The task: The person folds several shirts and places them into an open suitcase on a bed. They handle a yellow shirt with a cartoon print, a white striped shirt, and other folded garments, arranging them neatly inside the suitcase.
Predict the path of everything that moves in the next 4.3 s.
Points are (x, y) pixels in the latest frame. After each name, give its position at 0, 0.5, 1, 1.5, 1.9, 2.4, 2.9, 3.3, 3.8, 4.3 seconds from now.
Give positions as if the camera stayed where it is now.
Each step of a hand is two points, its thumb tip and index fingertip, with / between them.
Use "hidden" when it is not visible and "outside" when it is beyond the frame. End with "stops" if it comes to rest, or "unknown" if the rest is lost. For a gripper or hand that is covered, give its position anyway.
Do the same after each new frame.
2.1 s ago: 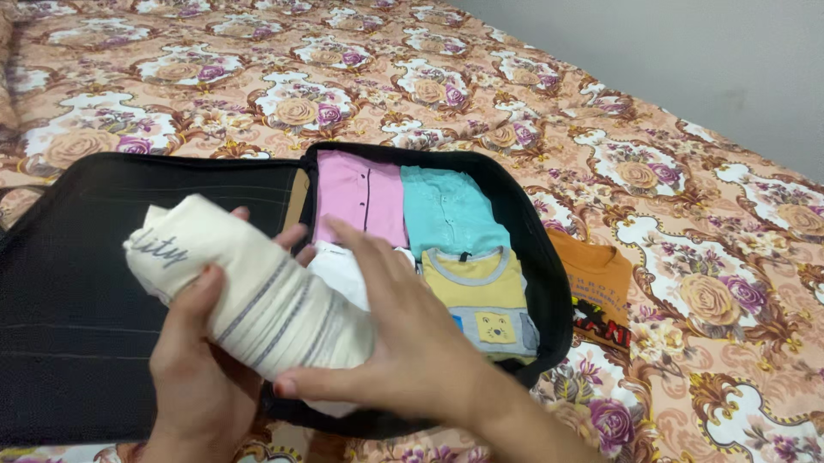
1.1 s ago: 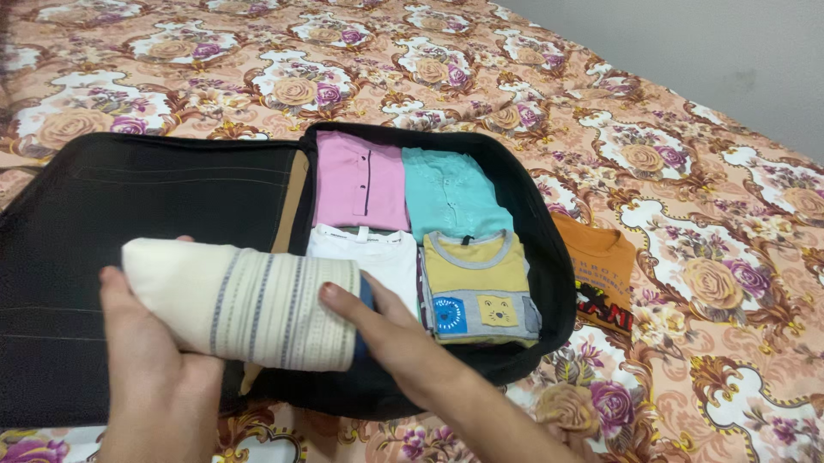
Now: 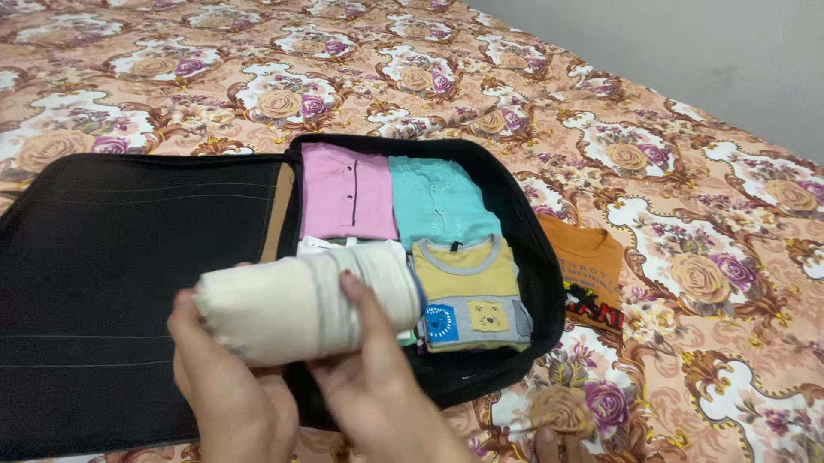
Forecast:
rolled white striped shirt: (309, 304) (325, 330) (314, 341) (308, 353) (317, 353) (317, 339) (297, 351) (273, 354) (205, 352) (258, 373)
left hand: (181, 306)/(237, 281) (299, 261)/(295, 273) (275, 268)/(285, 277) (284, 287)/(317, 281) (285, 286)/(315, 298) (280, 267)/(312, 257) (213, 282)/(272, 260) (203, 284)/(245, 268) (109, 317)/(168, 298) (180, 290)/(243, 286)
right hand: (352, 281)/(324, 285) (306, 323)/(307, 283) (312, 292)/(335, 264) (315, 288)/(293, 300) (341, 262)/(327, 271) (313, 243)/(297, 285) (284, 254)/(276, 299) (304, 259)/(311, 250) (313, 321)/(283, 357) (319, 304)/(284, 340)

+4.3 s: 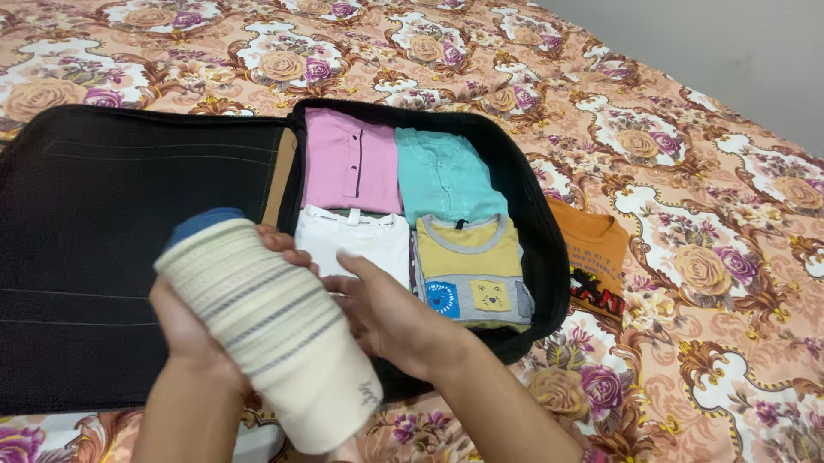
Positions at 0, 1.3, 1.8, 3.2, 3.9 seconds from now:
rolled white striped shirt: (270, 331) (364, 315) (362, 336) (359, 328) (355, 337)
left hand: (192, 240)/(258, 240) (318, 376)/(310, 372) (316, 381)/(315, 372) (339, 356)/(307, 387) (324, 388)/(316, 377)
right hand: (334, 266)/(296, 300) (364, 266)/(385, 292) (353, 294)/(385, 331) (351, 289)/(384, 327) (337, 291)/(370, 328)

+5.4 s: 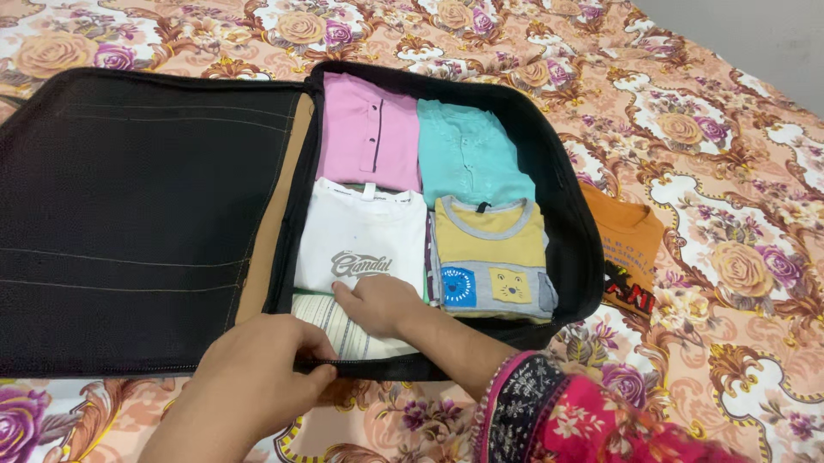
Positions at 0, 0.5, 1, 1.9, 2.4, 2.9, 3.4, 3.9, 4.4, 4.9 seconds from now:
rolled white striped shirt: (357, 331) (348, 336) (365, 317) (352, 317) (372, 321) (356, 309) (348, 303) (356, 315) stops
left hand: (325, 375)/(322, 365) (337, 356)/(331, 319) (333, 348)/(325, 325) (407, 359)/(395, 359) (376, 371)/(368, 370) (382, 329)/(370, 326) (380, 335)/(371, 336) (342, 219)/(330, 209) (321, 154)/(292, 137) (315, 122)/(296, 121)
right hand: (335, 288)/(366, 319) (335, 289)/(364, 312) (399, 292)/(408, 281) (409, 329)/(421, 334) (431, 321)/(441, 298) (412, 341)/(408, 310) (395, 328)/(391, 310) (387, 174)/(384, 169) (319, 119)/(316, 85) (322, 153)/(329, 115)

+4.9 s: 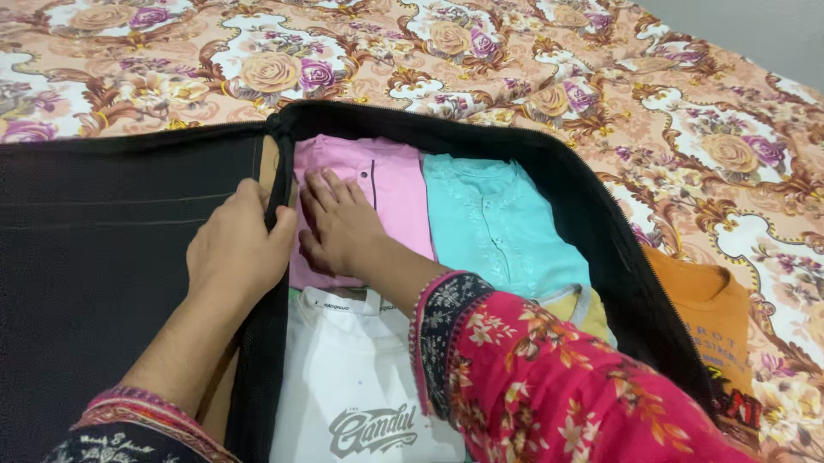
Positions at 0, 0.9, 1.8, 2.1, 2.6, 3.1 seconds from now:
rolled white striped shirt: outside outside outside outside outside (389, 461)
left hand: (285, 211)/(260, 209) (319, 303)/(287, 248) outside outside outside outside
right hand: (302, 235)/(306, 185) (311, 232)/(312, 184) outside outside outside outside

